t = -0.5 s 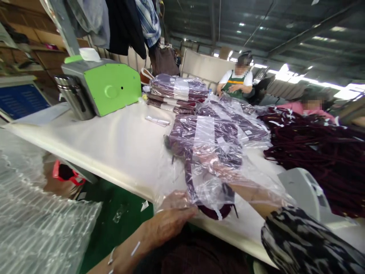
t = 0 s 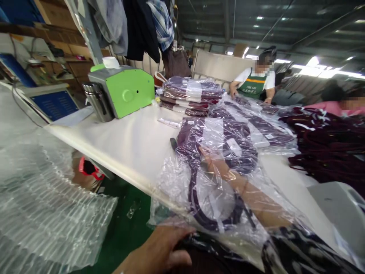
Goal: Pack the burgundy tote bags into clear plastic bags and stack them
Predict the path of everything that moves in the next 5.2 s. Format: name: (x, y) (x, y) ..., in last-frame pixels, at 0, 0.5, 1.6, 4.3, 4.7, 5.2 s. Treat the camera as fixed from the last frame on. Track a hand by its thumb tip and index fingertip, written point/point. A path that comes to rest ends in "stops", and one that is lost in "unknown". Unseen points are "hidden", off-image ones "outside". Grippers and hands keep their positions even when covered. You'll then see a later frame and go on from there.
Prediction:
burgundy tote bag in clear plastic bag: (213, 146) (217, 150) (232, 155) (214, 149) (223, 147) (224, 154)
left hand: (190, 251)/(195, 234) (153, 220)/(156, 230) (169, 151)/(160, 148) (188, 165)/(195, 154) (185, 173)/(189, 161) (155, 206)/(148, 186)

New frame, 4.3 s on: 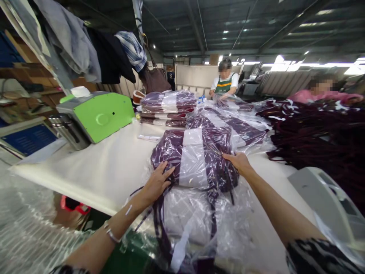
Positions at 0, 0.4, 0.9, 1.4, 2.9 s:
burgundy tote bag in clear plastic bag: (193, 158) (198, 155) (196, 162) (187, 166) (196, 164)
left hand: (168, 180)/(175, 168) (164, 191)/(168, 177) (129, 237)/(123, 214) (106, 230)/(112, 227) (158, 237)/(161, 219)
right hand: (223, 155)/(225, 156) (202, 173)/(203, 158) (174, 190)/(175, 172) (156, 226)/(154, 232) outside

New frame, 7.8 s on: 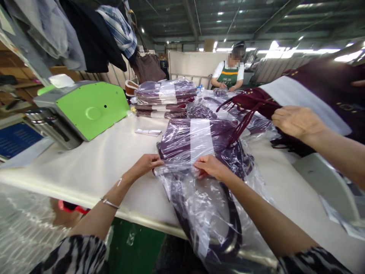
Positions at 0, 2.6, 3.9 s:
bunch of burgundy totes in loose plastic bags: (234, 114) (234, 114) (211, 104)
left hand: (166, 162)/(158, 167) (194, 183)/(199, 172) (185, 113)/(183, 116)
right hand: (193, 164)/(195, 167) (272, 179)/(266, 180) (261, 92)/(263, 93)

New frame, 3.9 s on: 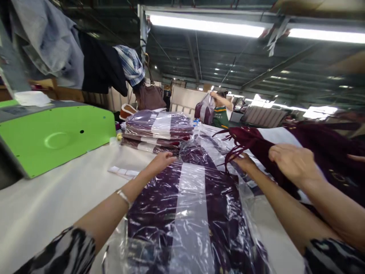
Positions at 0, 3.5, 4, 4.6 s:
burgundy tote bag in clear plastic bag: (191, 213) (201, 226) (206, 218) (231, 227)
bunch of burgundy totes in loose plastic bags: (208, 151) (16, 259) stops
left hand: (176, 159)/(174, 160) outside (186, 261)/(176, 225) outside
right hand: (269, 154)/(273, 158) (260, 231)/(269, 228) (265, 236)/(276, 244) outside

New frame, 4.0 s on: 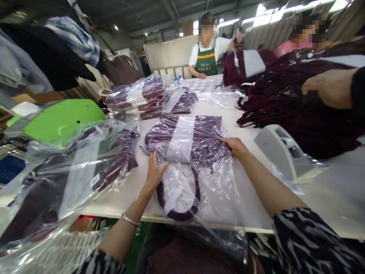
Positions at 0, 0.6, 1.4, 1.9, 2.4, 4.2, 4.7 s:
burgundy tote bag in clear plastic bag: (182, 142) (191, 138) (187, 141) (188, 139) (189, 138) (187, 135) (191, 136)
left hand: (167, 160)/(159, 148) (187, 192)/(191, 177) (177, 204)/(178, 208) (170, 155)/(174, 152) (178, 146)/(179, 150) (181, 144)/(179, 146) (179, 145)/(180, 146)
right hand: (216, 137)/(222, 138) (248, 203)/(234, 188) (206, 186)/(199, 184) (182, 149)/(185, 154) (182, 149)/(185, 151) (333, 166)/(338, 173) (230, 154)/(236, 157)

